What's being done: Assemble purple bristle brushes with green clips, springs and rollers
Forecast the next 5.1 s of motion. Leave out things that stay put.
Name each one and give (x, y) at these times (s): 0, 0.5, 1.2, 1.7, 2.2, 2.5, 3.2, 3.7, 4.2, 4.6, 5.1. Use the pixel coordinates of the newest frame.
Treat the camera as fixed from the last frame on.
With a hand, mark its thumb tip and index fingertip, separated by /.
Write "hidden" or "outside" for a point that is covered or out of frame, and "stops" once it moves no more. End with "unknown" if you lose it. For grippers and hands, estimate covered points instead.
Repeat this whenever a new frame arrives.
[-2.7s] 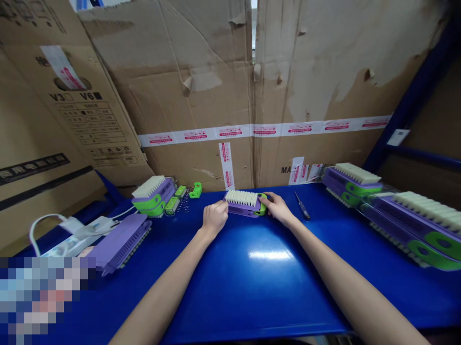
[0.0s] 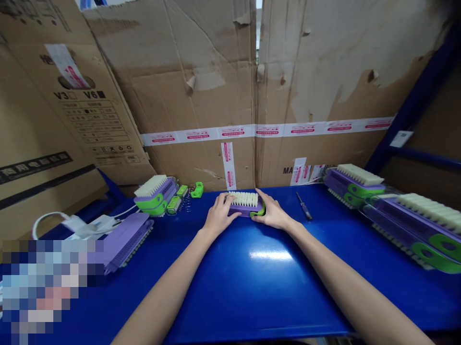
left hand: (239, 213)/(235, 199) (239, 212)/(236, 199) (241, 215)/(234, 195) (239, 218)/(230, 192) (236, 218)/(230, 195) (236, 217)/(232, 198) (237, 216)/(232, 197) (239, 215)/(231, 196) (239, 215)/(232, 197) (239, 213)/(232, 196) (240, 217)/(227, 188)
right hand: (253, 219)/(255, 189) (255, 218)/(254, 190) (255, 220)/(253, 192) (254, 222)/(250, 195) (251, 223)/(248, 197) (252, 222)/(248, 194) (255, 222)/(249, 195) (253, 219)/(252, 192) (254, 220)/(250, 195) stops

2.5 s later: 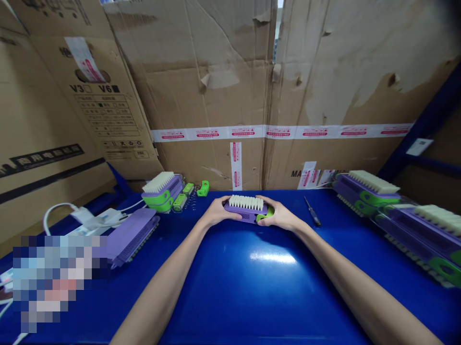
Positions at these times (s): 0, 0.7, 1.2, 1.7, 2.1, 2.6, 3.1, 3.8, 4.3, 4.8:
green end cap: (263, 215) (265, 215) (265, 214) (265, 214) (265, 214) (262, 218) (262, 217) (259, 206) stops
left hand: (242, 218)/(238, 198) (243, 217)/(239, 198) (245, 216)/(237, 197) (245, 216)/(238, 197) (245, 214)/(238, 197) (245, 218)/(234, 188) (254, 219)/(251, 193) (244, 216)/(250, 197) stops
right hand: (259, 224)/(255, 196) (261, 225)/(255, 196) (260, 221)/(259, 193) (261, 222)/(256, 196) (261, 221)/(256, 197) (259, 219)/(256, 193) (254, 219)/(252, 192) (259, 208)/(260, 189) (257, 209)/(260, 190) (259, 204)/(262, 187)

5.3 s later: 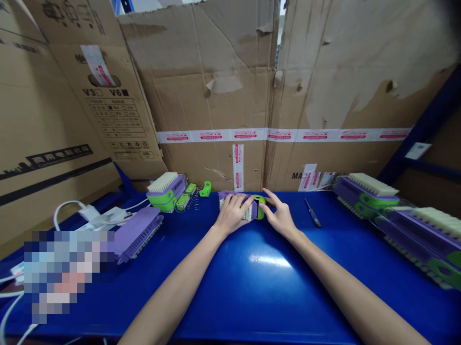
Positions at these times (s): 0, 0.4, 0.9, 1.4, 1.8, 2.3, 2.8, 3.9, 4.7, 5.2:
green end cap: (260, 206) (260, 207) (260, 205) (259, 203) (260, 204) (261, 204) (260, 203) (266, 204) (264, 213) (262, 216)
left hand: (249, 217)/(254, 197) (250, 219)/(254, 199) (250, 217)/(256, 197) (247, 217)/(254, 194) (247, 218)/(254, 195) (248, 216)/(254, 194) (254, 217)/(257, 191) (250, 216)/(235, 189) stops
right hand: (262, 205)/(263, 188) (260, 205)/(259, 189) (258, 205)/(258, 190) (257, 206)/(259, 192) (258, 206)/(258, 192) (258, 206)/(259, 192) (259, 203)/(261, 192) (265, 198)/(266, 190) (262, 220)/(268, 189) (260, 220)/(265, 190)

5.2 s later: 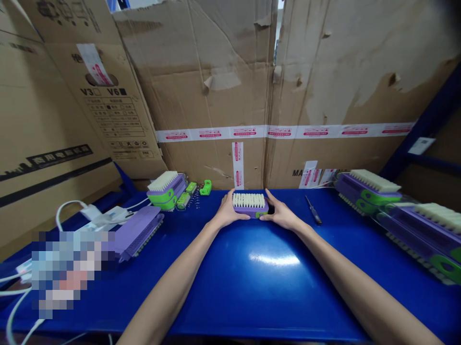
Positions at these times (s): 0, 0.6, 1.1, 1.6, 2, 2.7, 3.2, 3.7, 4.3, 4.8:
purple bristle brush: (249, 204) (252, 204) (256, 203) (264, 199) stops
green end cap: (262, 214) (264, 216) (270, 213) (278, 205) stops
flat green clip: (184, 198) (184, 198) (184, 198) (184, 198) (184, 198) hidden hidden (213, 189) (216, 194) (237, 199)
white roller in holder: (184, 204) (184, 204) (184, 204) (184, 204) (184, 204) hidden hidden hidden hidden (211, 201)
left hand: (249, 219)/(236, 188) (251, 219)/(238, 189) (250, 214)/(241, 191) (242, 207)/(235, 191) (221, 196)/(217, 193) (189, 200)/(187, 196) (189, 201)/(187, 196) (212, 197)/(211, 193) (216, 198)/(218, 199) (232, 203)/(236, 199)
right hand: (260, 218)/(265, 188) (259, 220)/(265, 188) (264, 216)/(270, 187) (271, 210)/(279, 184) (272, 207)/(282, 184) stops

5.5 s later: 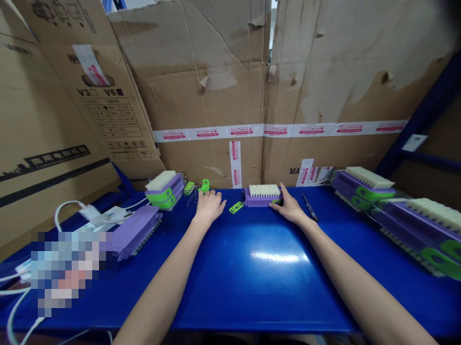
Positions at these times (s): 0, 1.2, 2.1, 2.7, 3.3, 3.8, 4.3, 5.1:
metal coil spring: hidden hidden hidden hidden hidden (255, 208) (259, 205) (267, 203)
left hand: (224, 200)/(218, 198) (199, 199)/(195, 198) (218, 191)/(215, 188) (248, 211)/(246, 204) (238, 202)/(235, 198) (241, 208)/(239, 200) (242, 209)/(246, 208) (247, 206)/(248, 206)

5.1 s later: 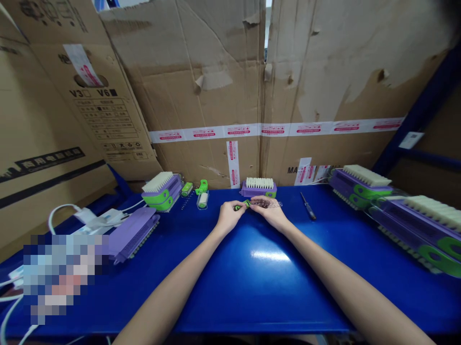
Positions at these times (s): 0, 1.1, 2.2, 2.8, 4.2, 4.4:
left hand: (245, 206)/(246, 206) (250, 208)/(245, 197) (246, 207)/(246, 196) (246, 211)/(247, 198) (246, 210)/(248, 202) (245, 211)/(248, 201)
right hand: (250, 206)/(250, 200) (252, 206)/(252, 200) (250, 209)/(246, 204) stops

